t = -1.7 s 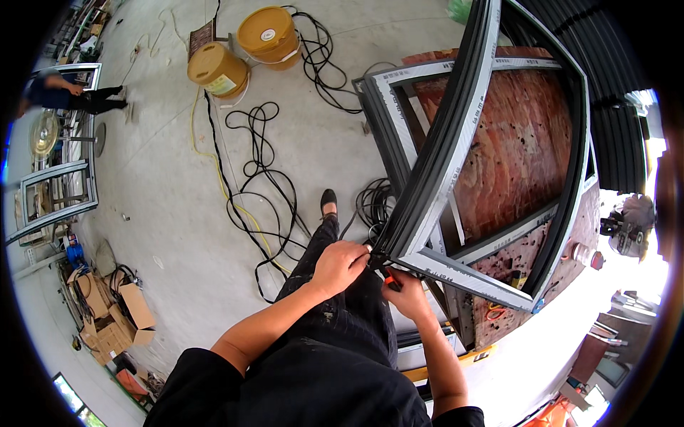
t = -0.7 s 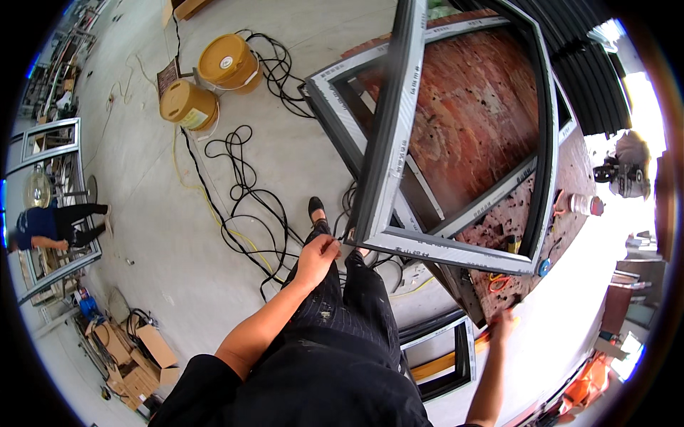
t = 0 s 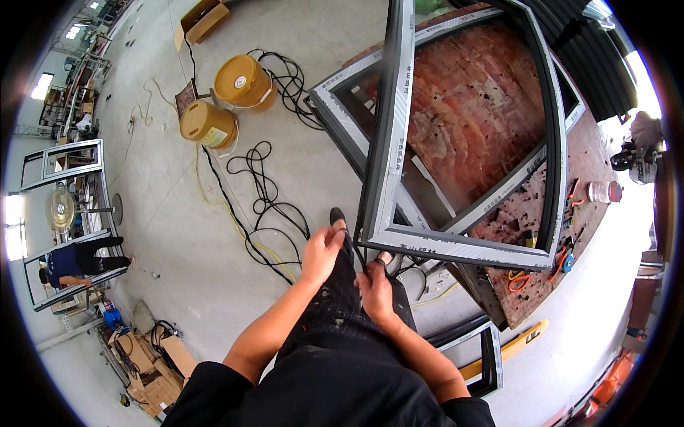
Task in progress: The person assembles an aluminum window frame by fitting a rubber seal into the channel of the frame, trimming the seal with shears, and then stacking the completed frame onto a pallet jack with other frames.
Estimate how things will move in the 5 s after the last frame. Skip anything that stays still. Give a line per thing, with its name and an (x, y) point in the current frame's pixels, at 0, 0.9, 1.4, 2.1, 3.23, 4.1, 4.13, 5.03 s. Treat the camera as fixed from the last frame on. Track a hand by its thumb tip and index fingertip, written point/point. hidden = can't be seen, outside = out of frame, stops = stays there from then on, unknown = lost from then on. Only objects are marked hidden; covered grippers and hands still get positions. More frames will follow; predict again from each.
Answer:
long black rubber seal: (358, 253) (361, 256) (364, 251) (369, 249) (435, 256) (466, 309) (465, 309) (445, 293)
left hand: (343, 232)/(342, 234) (362, 230)/(360, 236) (349, 233)/(360, 241) (363, 242)/(364, 246) (358, 239)/(357, 241) (462, 315)/(463, 306) (461, 314)/(461, 306) (434, 303)/(435, 302)
right hand: (358, 276)/(366, 266) (360, 273)/(351, 278) (374, 266)/(377, 258) (380, 252)/(384, 249) (496, 273)/(501, 268) (468, 317)/(471, 309) (466, 316)/(469, 308) (514, 289)/(514, 290)

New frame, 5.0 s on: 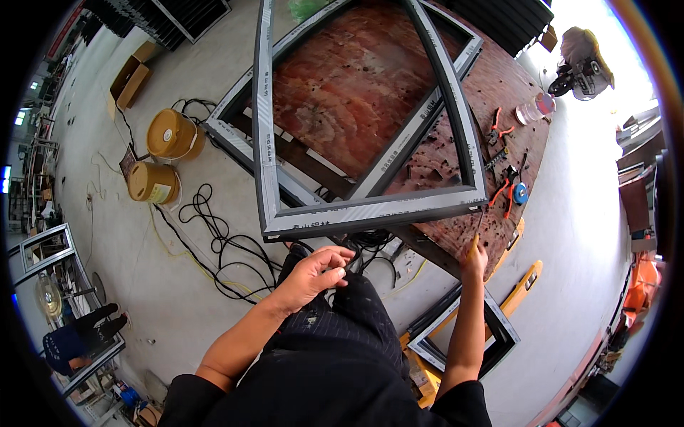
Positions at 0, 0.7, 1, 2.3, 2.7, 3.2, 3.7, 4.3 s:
yellow and orange scissors: (477, 237) (382, 319) (381, 319) (468, 250) stops
long black rubber seal: (351, 259) (353, 266) (353, 268) (330, 249) (330, 262) (350, 265) (355, 261) (367, 255)
short black rubber seal strip: hidden hidden hidden hidden (556, 220) (478, 243) stops
left hand: (340, 272)/(343, 272) (344, 275)/(344, 276) (346, 275)/(343, 278) (325, 240)/(328, 241) (323, 244)/(327, 243) (351, 254)/(353, 254) (352, 257)/(355, 256) (365, 259)/(369, 254)
right hand: (468, 240)/(469, 241) (371, 329)/(368, 314) (368, 329)/(376, 313) unknown

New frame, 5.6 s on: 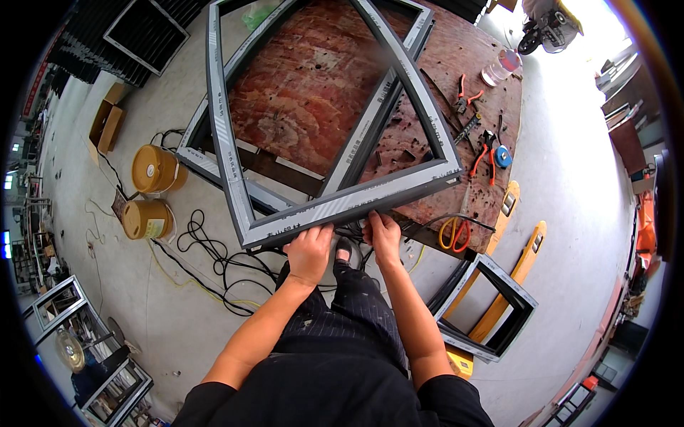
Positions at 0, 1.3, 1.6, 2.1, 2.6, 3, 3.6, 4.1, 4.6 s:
left hand: (329, 236)/(330, 225) (314, 245)/(317, 233) (315, 248)/(315, 237) (321, 249)/(323, 239) (318, 245)/(320, 237) (319, 246)/(318, 236) (319, 244)/(319, 237) (316, 245)/(316, 238) (311, 246)/(311, 236)
right hand: (373, 212)/(367, 222) (376, 209)/(375, 219) (385, 208)/(385, 217) (398, 204)/(400, 215) (387, 208)/(386, 212) (373, 213)/(372, 220) (394, 204)/(396, 213) (410, 203)/(411, 208) (391, 206)/(393, 215)

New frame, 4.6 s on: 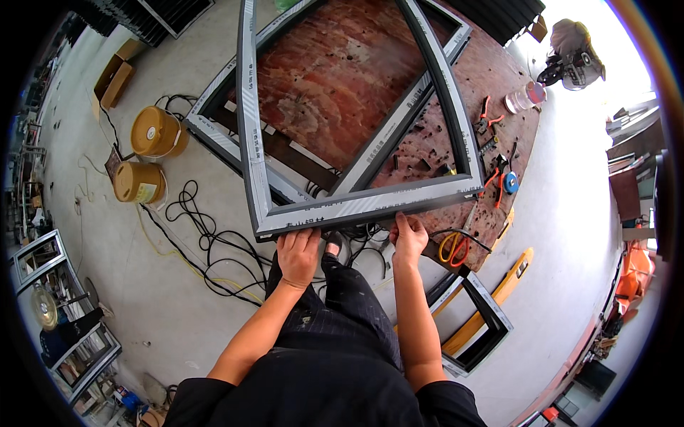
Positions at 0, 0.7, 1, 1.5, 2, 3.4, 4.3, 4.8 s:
gray aluminum window frame: (349, 105) (349, 104) (349, 102) (348, 101) (344, 101) stops
long black rubber seal: (359, 221) (358, 222) (353, 222) (342, 223) (337, 225) (312, 231) (300, 233) (277, 239)
left hand: (316, 239)/(318, 229) (316, 242)/(312, 229) (315, 242)/(312, 229) (312, 241)/(312, 229) (313, 241)/(312, 229) (296, 239)/(296, 234) (285, 242)/(286, 233) (252, 254)/(251, 248)
right hand: (402, 211)/(402, 221) (405, 211)/(408, 216) (397, 216)/(400, 220) (370, 219)/(372, 217) (358, 223)/(358, 217) (326, 230)/(322, 233) (311, 232)/(309, 234) (298, 234)/(295, 236)

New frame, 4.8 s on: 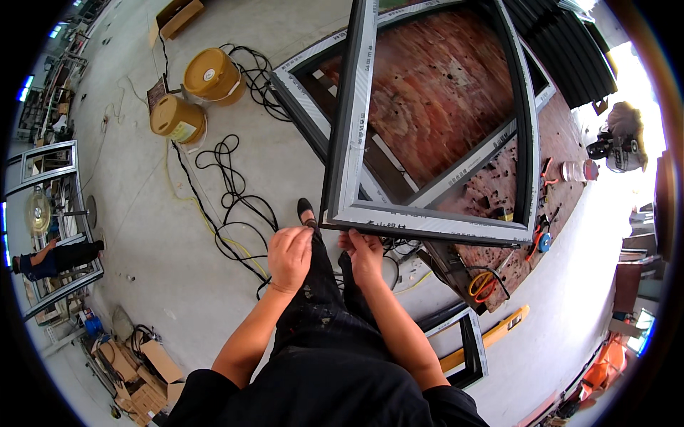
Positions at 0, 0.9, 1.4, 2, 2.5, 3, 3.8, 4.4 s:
gray aluminum window frame: (440, 115) (446, 115) (450, 115) (456, 97) (469, 114) (435, 263) outside outside
long black rubber seal: (337, 228) (370, 232) (385, 231) hidden hidden hidden hidden hidden
left hand: (309, 238)/(311, 231) (340, 227)/(333, 221) (335, 225)/(328, 223) (328, 223)/(330, 217) (322, 202)/(327, 217) (259, 113)/(292, 123) outside outside
right hand: (357, 230)/(352, 230) (402, 238)/(397, 247) (436, 238)/(433, 246) (453, 206)/(453, 206) (372, 167)/(396, 163) (301, 362)/(330, 361) outside outside

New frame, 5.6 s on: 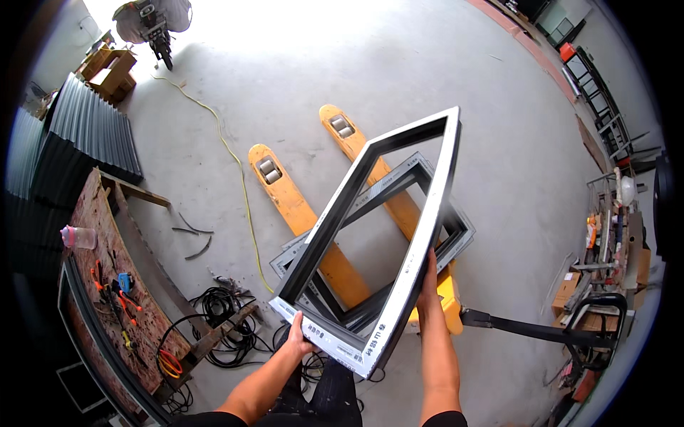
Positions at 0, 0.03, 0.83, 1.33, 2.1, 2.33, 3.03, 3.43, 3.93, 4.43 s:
gray aluminum window frame: (374, 240) (374, 239) (392, 237) (409, 246) (381, 261) (384, 263) (382, 256) stops
left hand: (298, 311)/(321, 316) (297, 308)/(317, 311) (297, 285)/(309, 290) (313, 315)/(326, 319) (297, 297)/(287, 292) (302, 303)/(295, 298) (318, 213)/(311, 222) (318, 216)/(316, 225) (320, 216)/(319, 226) (323, 218)/(322, 227)
right hand: (432, 249)/(411, 251) (433, 250)/(412, 251) (432, 255)/(415, 252) (434, 285)/(421, 280) (405, 331)/(387, 322) (388, 331)/(393, 327) (365, 342)/(366, 342) stops

